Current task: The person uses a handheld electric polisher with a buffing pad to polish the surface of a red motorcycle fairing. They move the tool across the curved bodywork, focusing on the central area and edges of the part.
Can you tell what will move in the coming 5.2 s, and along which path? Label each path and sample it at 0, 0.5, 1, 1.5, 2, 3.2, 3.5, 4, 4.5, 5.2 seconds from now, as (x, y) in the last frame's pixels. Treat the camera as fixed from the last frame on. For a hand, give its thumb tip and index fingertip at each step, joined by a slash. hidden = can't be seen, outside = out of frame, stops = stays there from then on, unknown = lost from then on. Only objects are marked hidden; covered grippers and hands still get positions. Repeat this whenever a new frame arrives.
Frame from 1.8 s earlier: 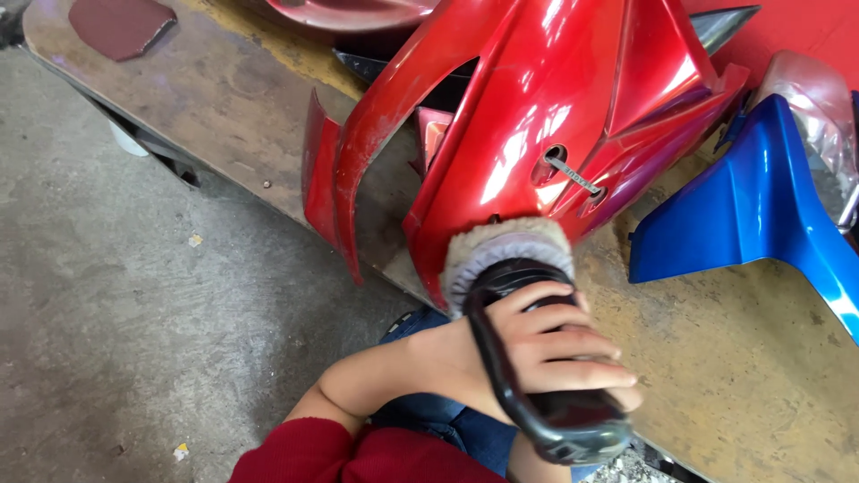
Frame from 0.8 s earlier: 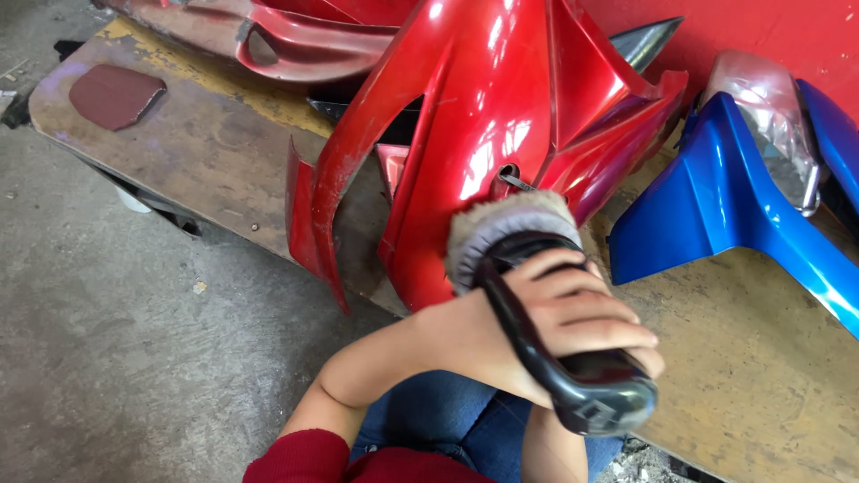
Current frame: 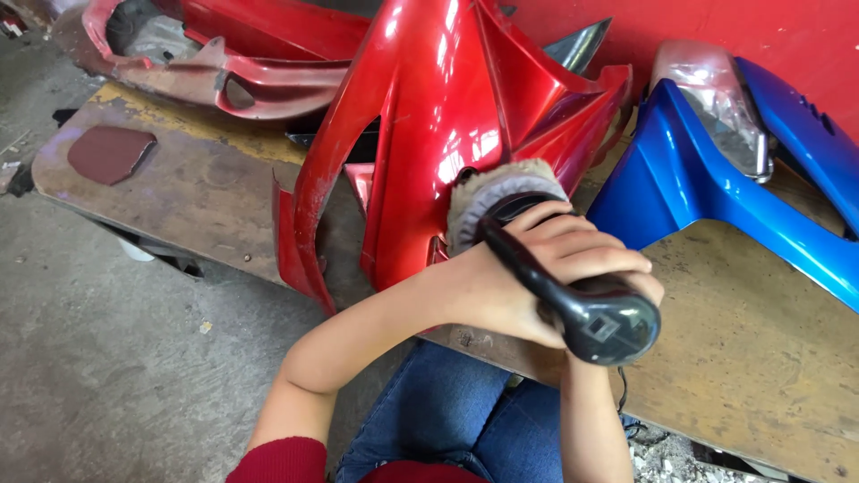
black electric polisher with wool pad: (548, 260) (567, 219) (577, 181) (600, 165) (608, 166) (606, 93) (603, 42) outside outside outside
left hand: (583, 339)/(640, 268) (596, 304)/(662, 219) (611, 267)/(676, 174) (623, 255)/(701, 155) (631, 249)/(712, 165) (611, 184)/(713, 46) (611, 126)/outside (567, 64)/outside (572, 7)/outside (576, 36)/outside
right hand: (570, 273)/(609, 269) (566, 233)/(597, 225) (584, 196)/(618, 193) (591, 180)/(626, 160) (607, 159)/(644, 140) (584, 128)/(653, 94) (573, 84)/(651, 28) (548, 11)/outside outside outside

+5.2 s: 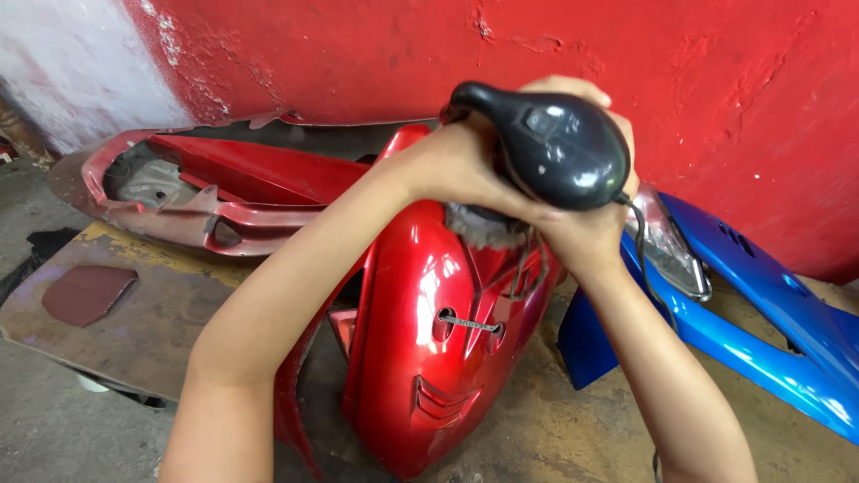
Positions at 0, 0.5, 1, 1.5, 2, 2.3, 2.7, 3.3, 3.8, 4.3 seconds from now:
black electric polisher with wool pad: (537, 158) (550, 185) (593, 231) (619, 257) (641, 272) (631, 299) (632, 294) (618, 331) (607, 333) (599, 343)
left hand: (537, 222)/(549, 144) (551, 245)/(567, 157) (604, 305)/(660, 214) (640, 336)/(714, 273) (659, 344)/(715, 290) (643, 366)/(705, 315) (646, 361)/(676, 296) (640, 400)/(699, 344) (633, 410)/(689, 346) (621, 426)/(678, 359)
right hand: (514, 178)/(568, 130) (524, 197)/(590, 149) (559, 249)/(621, 223) (630, 262)/(650, 222) (697, 320)/(716, 262) (633, 312)/(643, 274) (627, 300)/(651, 281) (611, 322)/(627, 293) (596, 349)/(606, 303) (628, 414)/(691, 349)

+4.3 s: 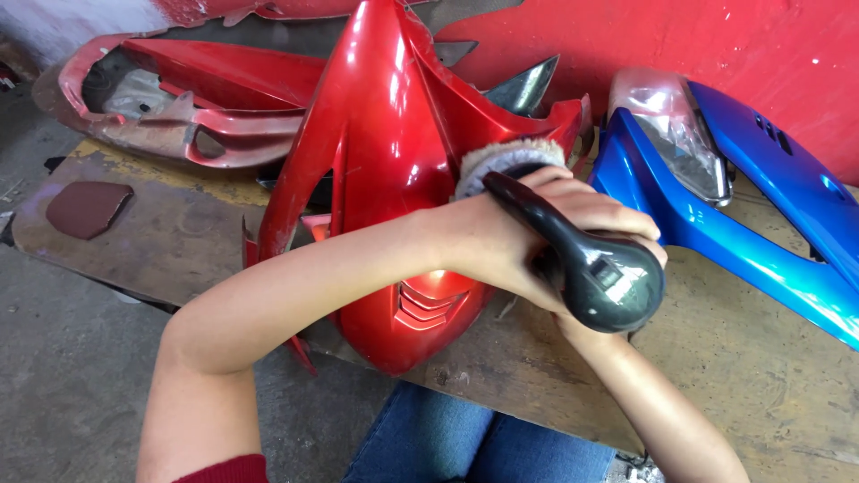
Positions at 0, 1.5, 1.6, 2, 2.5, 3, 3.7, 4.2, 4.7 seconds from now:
black electric polisher with wool pad: (561, 235) (522, 232) (509, 242) (487, 246) (494, 274) (487, 285) (476, 329) (472, 347) (458, 363)
left hand: (575, 323)/(645, 245) (542, 324)/(608, 243) (528, 331)/(596, 255) (516, 342)/(576, 271) (516, 363)/(577, 299) (512, 371)/(569, 309) (510, 405)/(555, 365) (502, 420)/(541, 377) (493, 416)/(532, 376)
right hand: (588, 313)/(670, 238) (556, 291)/(613, 220) (541, 257)/(565, 197) (552, 266)/(561, 187) (519, 306)/(534, 271) (545, 317)/(564, 272) (526, 383)/(582, 337) (511, 346)/(531, 333) (495, 366)/(508, 335)

